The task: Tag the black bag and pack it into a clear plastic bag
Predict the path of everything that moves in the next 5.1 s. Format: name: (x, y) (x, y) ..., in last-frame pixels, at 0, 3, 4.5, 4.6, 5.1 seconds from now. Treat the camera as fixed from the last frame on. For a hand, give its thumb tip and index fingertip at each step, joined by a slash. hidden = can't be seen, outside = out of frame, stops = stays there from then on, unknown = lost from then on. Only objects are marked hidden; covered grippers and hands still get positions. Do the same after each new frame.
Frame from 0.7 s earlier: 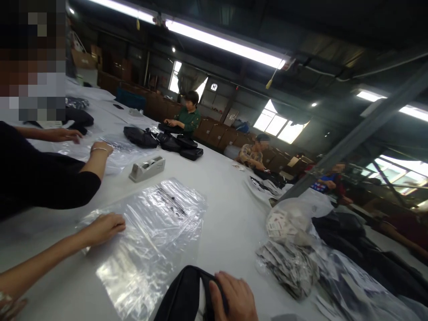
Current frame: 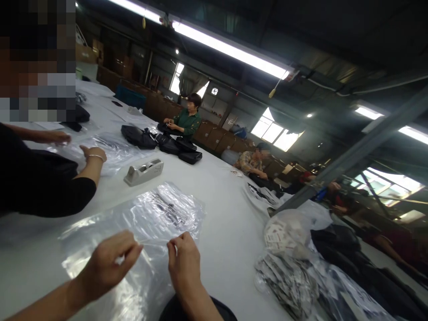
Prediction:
clear plastic bag: (144, 263) (177, 277) (209, 270) (217, 268) (193, 268)
left hand: (144, 246)/(140, 254) (178, 233)/(179, 229) (208, 219)/(197, 220) (212, 223)/(206, 212) (199, 245)/(190, 249)
right hand: (174, 244)/(169, 249) (234, 295)/(234, 298) (273, 267)/(277, 276) (282, 279)/(288, 279) (240, 319)/(244, 298)

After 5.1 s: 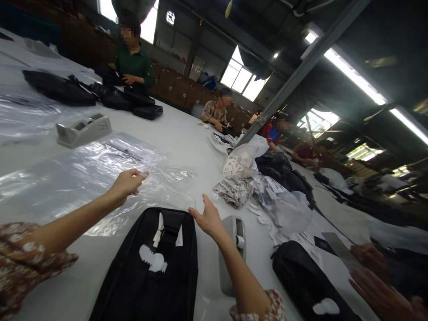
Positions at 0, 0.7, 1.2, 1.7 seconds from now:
clear plastic bag: (150, 189) (152, 196) (158, 194) (167, 197)
left hand: (152, 172)/(145, 178) (181, 214)/(176, 219) (175, 216)/(171, 220) (184, 190)/(178, 195)
right hand: (191, 207)/(196, 198) (148, 257)/(164, 231) outside/(124, 276) (193, 214)/(212, 200)

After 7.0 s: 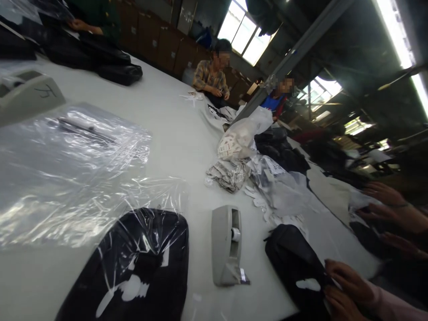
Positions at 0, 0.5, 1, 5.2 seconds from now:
black bag with white tags: (134, 275) (141, 256) (136, 264) outside
clear plastic bag: hidden (137, 255) (129, 277) outside

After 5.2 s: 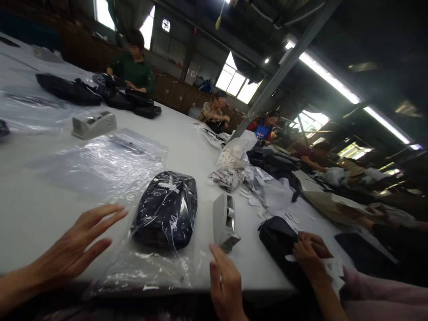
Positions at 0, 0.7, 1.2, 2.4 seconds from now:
clear plastic bag: (159, 230) (162, 222) (159, 225) (163, 213)
left hand: (112, 238)/(126, 214) (140, 263)/(162, 243) (85, 247)/(105, 245) (135, 211)/(133, 221)
right hand: (250, 245)/(235, 224) (168, 249)/(174, 221) (202, 254)/(194, 246) (188, 225)/(185, 238)

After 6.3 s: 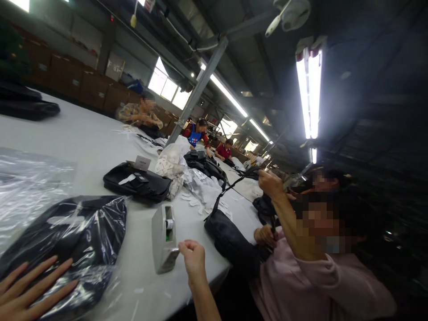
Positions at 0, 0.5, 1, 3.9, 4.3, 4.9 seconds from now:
strip of clear tape: (175, 252) (177, 258) (176, 267) (172, 269) (175, 264) (20, 275)
right hand: (180, 243)/(179, 247) (177, 261)/(175, 271) (175, 267)/(173, 278) (174, 264)/(171, 273) (172, 264)/(171, 273) (28, 270)/(24, 275)

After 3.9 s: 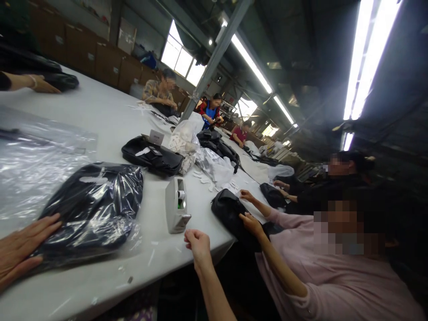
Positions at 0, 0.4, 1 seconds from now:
strip of clear tape: (185, 231) (188, 228) (66, 216)
right hand: (187, 227)/(184, 235) (185, 227)/(184, 235) (71, 213)/(68, 216)

